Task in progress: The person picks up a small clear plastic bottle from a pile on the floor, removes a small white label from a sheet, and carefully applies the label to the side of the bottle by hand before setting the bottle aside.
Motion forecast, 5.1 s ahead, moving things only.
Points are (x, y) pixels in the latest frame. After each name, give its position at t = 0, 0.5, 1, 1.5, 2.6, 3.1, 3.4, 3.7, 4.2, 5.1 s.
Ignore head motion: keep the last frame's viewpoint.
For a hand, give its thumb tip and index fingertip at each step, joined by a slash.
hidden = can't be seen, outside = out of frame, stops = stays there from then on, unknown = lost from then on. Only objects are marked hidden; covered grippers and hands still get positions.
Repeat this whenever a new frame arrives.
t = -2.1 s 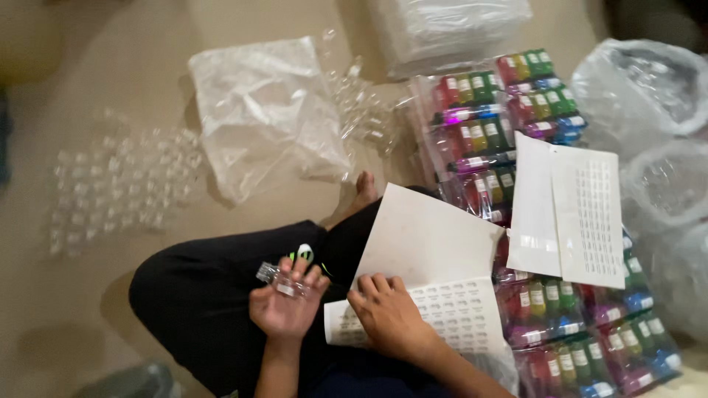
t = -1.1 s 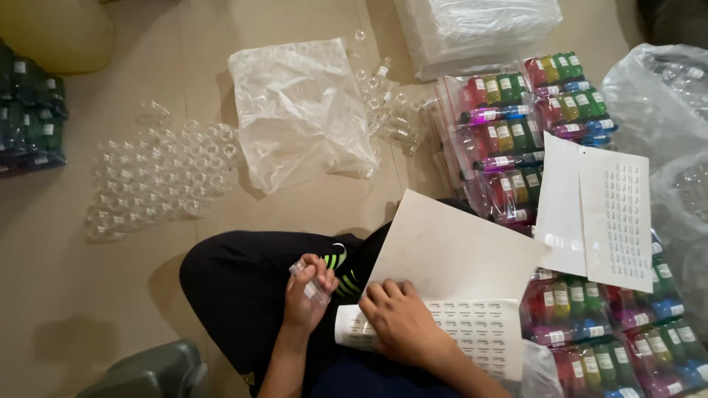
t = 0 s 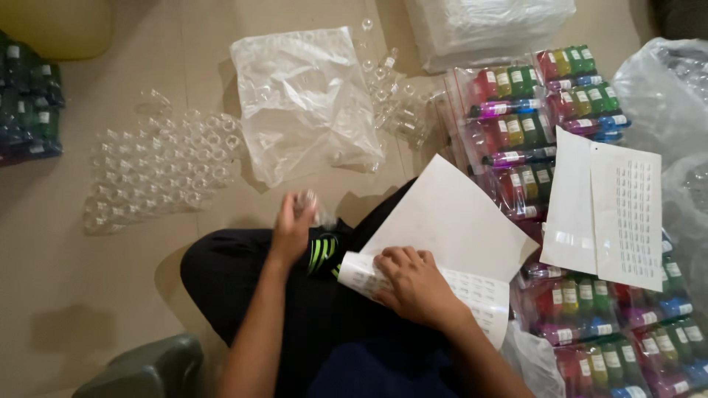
small clear plastic bottle: (315, 211) (297, 182) stops
small clear plastic bottle: hidden hidden hidden hidden hidden hidden hidden (317, 145) (352, 232) (350, 237)
folded white sheet of labels: (440, 249) (439, 249) (447, 247) (452, 242) (458, 226) (463, 211) (461, 212) (458, 229) (458, 236) (459, 229)
left hand: (314, 211)/(311, 210) (308, 185)/(298, 169) (301, 192)/(292, 173) (359, 156)/(360, 150) (319, 109)/(311, 83) (312, 63)/(306, 40) (304, 72)/(310, 54) (328, 155)/(322, 140) (375, 237)/(378, 224) (372, 235)/(370, 239)
right hand: (377, 301)/(379, 269) (382, 306)/(386, 258) (399, 291)/(403, 243) (400, 284)/(407, 240) (408, 266)/(410, 241) (406, 237)/(406, 232) (400, 245)/(405, 232) (402, 268)/(407, 239) (420, 258)/(418, 240) (439, 247)/(437, 239)

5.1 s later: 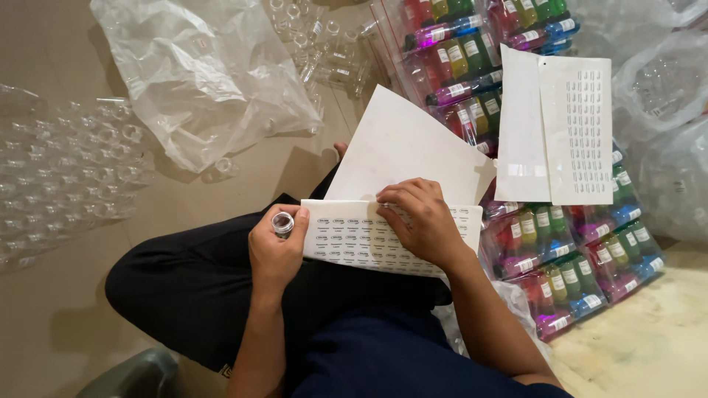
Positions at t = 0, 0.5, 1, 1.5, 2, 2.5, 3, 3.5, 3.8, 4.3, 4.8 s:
small clear plastic bottle: (282, 224) (280, 228) (282, 226) (285, 217) (295, 197) (234, 160) (242, 160) (247, 149) stops
folded white sheet of labels: (398, 190) (395, 192) (395, 184) (392, 177) (408, 177) (402, 182) stops
small white label: hidden hidden hidden (347, 195) (276, 120) (265, 153) (264, 152) (262, 152) stops
left hand: (306, 217)/(306, 220) (304, 221)/(305, 224) (299, 220)/(299, 225) (302, 213)/(298, 217) (320, 201)/(306, 195) (241, 163)/(225, 143) (250, 165)/(237, 146) (249, 162)/(246, 146) stops
right hand: (380, 214)/(377, 207) (382, 211)/(379, 207) (379, 209)/(380, 211) (351, 204)/(349, 205) (278, 122)/(285, 115) (270, 158)/(267, 145) (272, 150)/(269, 145) (269, 156)/(266, 140) (269, 159)/(272, 136) stops

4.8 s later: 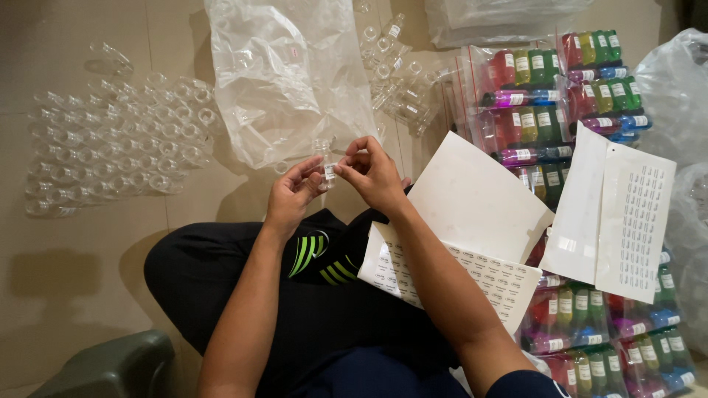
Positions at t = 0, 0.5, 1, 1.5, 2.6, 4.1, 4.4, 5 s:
small clear plastic bottle: (323, 163) (322, 164) (328, 165) (331, 171) (457, 80) (447, 94) (430, 121) (422, 115)
folded white sheet of labels: (460, 231) (460, 231) (460, 231) (460, 231) (443, 235) (434, 242) (430, 246) (422, 260)
left hand: (322, 175)/(321, 157) (322, 176)/(323, 158) (332, 179)/(329, 161) (335, 191)/(325, 167) (365, 243)/(361, 241) (351, 216)/(355, 212) (351, 213)/(354, 209) (282, 192)/(271, 170)
right hand: (337, 174)/(349, 158) (336, 176)/(346, 163) (333, 180)/(337, 158) (337, 182)/(337, 158) (465, 92)/(489, 84) (428, 108)/(439, 105) (418, 151)/(428, 137) (423, 98)/(420, 104)

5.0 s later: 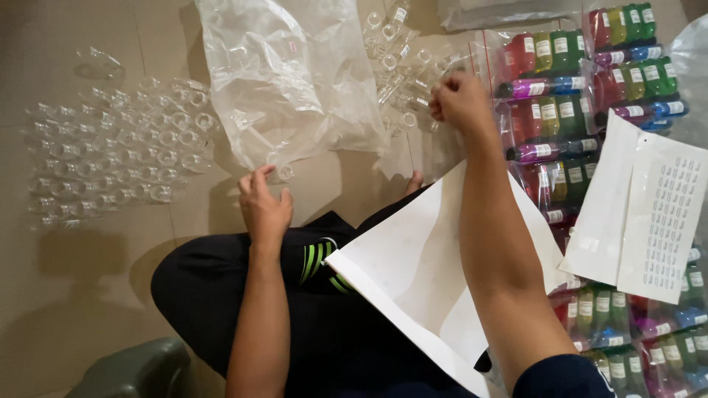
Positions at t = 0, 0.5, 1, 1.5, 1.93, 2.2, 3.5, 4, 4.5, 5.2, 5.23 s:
small clear plastic bottle: (283, 175) (292, 173) (306, 187) (358, 164) (435, 112) (438, 100) (412, 125) stops
small clear plastic bottle: (434, 111) (451, 126) (451, 126) hidden hidden hidden hidden hidden hidden hidden hidden
small clear plastic bottle: hidden hidden hidden hidden hidden hidden hidden hidden hidden (355, 205) (366, 216)
folded white sheet of labels: (437, 271) (437, 271) (437, 271) (457, 251) (466, 248) (467, 246) (479, 233) (479, 220) (476, 233) (483, 261) (483, 256)
left hand: (287, 197)/(275, 175) (277, 170)/(277, 165) (304, 178)/(298, 165) (364, 150)/(367, 142) (439, 130)/(448, 110) (433, 126)/(444, 124) (304, 96)/(297, 84) (281, 26)/outside (309, 100)/(293, 89) (348, 211)/(365, 199) (361, 220)/(381, 211)
right hand: (435, 92)/(431, 99) (615, 43)/(572, 50) (483, 242)/(452, 220) (413, 321)/(382, 306) (445, 275)/(428, 256) (446, 276)/(431, 255) (453, 271)/(437, 257) (438, 255)/(434, 255) (451, 269)/(435, 253) (455, 277)/(448, 251) (456, 277)/(449, 251)

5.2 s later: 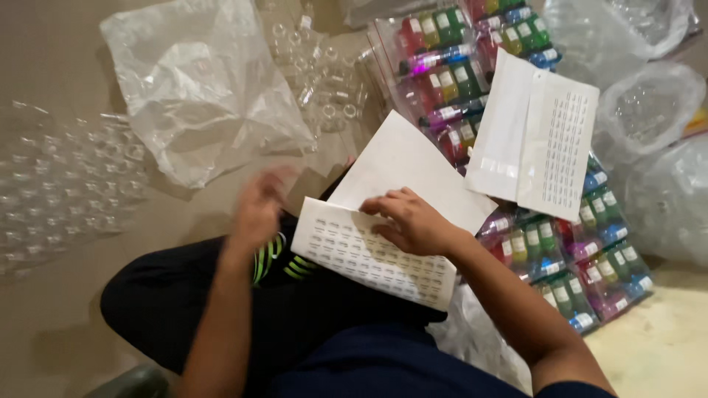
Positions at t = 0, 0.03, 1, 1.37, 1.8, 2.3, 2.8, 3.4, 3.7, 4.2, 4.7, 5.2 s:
small clear plastic bottle: (277, 190) (288, 197) hidden hidden (277, 223) (259, 193) (318, 195) (328, 192) stops
folded white sheet of labels: (393, 212) (392, 208) (384, 202) (385, 204) (382, 207) (375, 214) stops
small white label: hidden hidden hidden hidden (370, 224) (367, 239) (362, 226) (352, 204) (346, 205) stops
left hand: (272, 197)/(284, 183) (285, 202)/(301, 190) (306, 227)/(304, 228) (310, 227)/(307, 229) (291, 220)/(286, 212) (256, 211)/(228, 204) (299, 219)/(303, 214) (317, 214)/(319, 201) (320, 211)/(325, 199) stops
right hand: (374, 233)/(363, 211) (375, 233)/(364, 211) (386, 225)/(379, 218) (381, 224)/(381, 224) (376, 231)/(379, 230) (376, 244)/(379, 239) (370, 230)/(375, 223) (361, 206)/(366, 193) (354, 205)/(353, 197) (356, 204)/(354, 197) (354, 205)/(357, 195) (354, 203)/(363, 194)

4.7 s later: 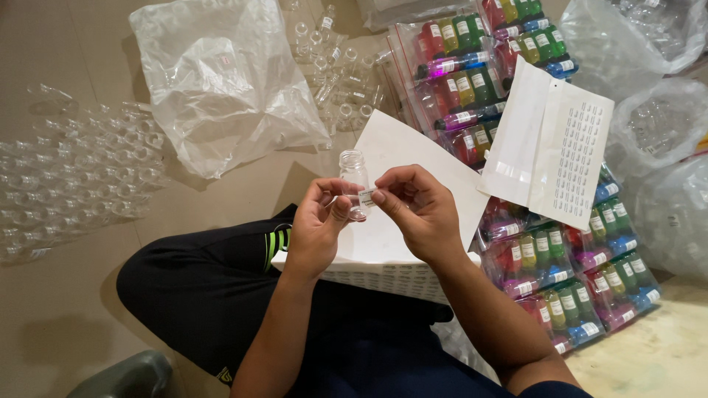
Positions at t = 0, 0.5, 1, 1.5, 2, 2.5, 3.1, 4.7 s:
small clear plastic bottle: (354, 185) (354, 185) (356, 185) (357, 185) (355, 186) (289, 94) (303, 68) (315, 71)
folded white sheet of labels: (400, 208) (400, 208) (400, 208) (400, 208) (400, 208) (399, 207) (399, 187) (394, 169)
left hand: (345, 203)/(348, 192) (345, 203)/(350, 192) (346, 203)/(350, 192) (345, 203)/(352, 185) (353, 206)/(337, 171) (310, 91)/(294, 95) (318, 65)/(308, 45) (252, 128)/(216, 120)

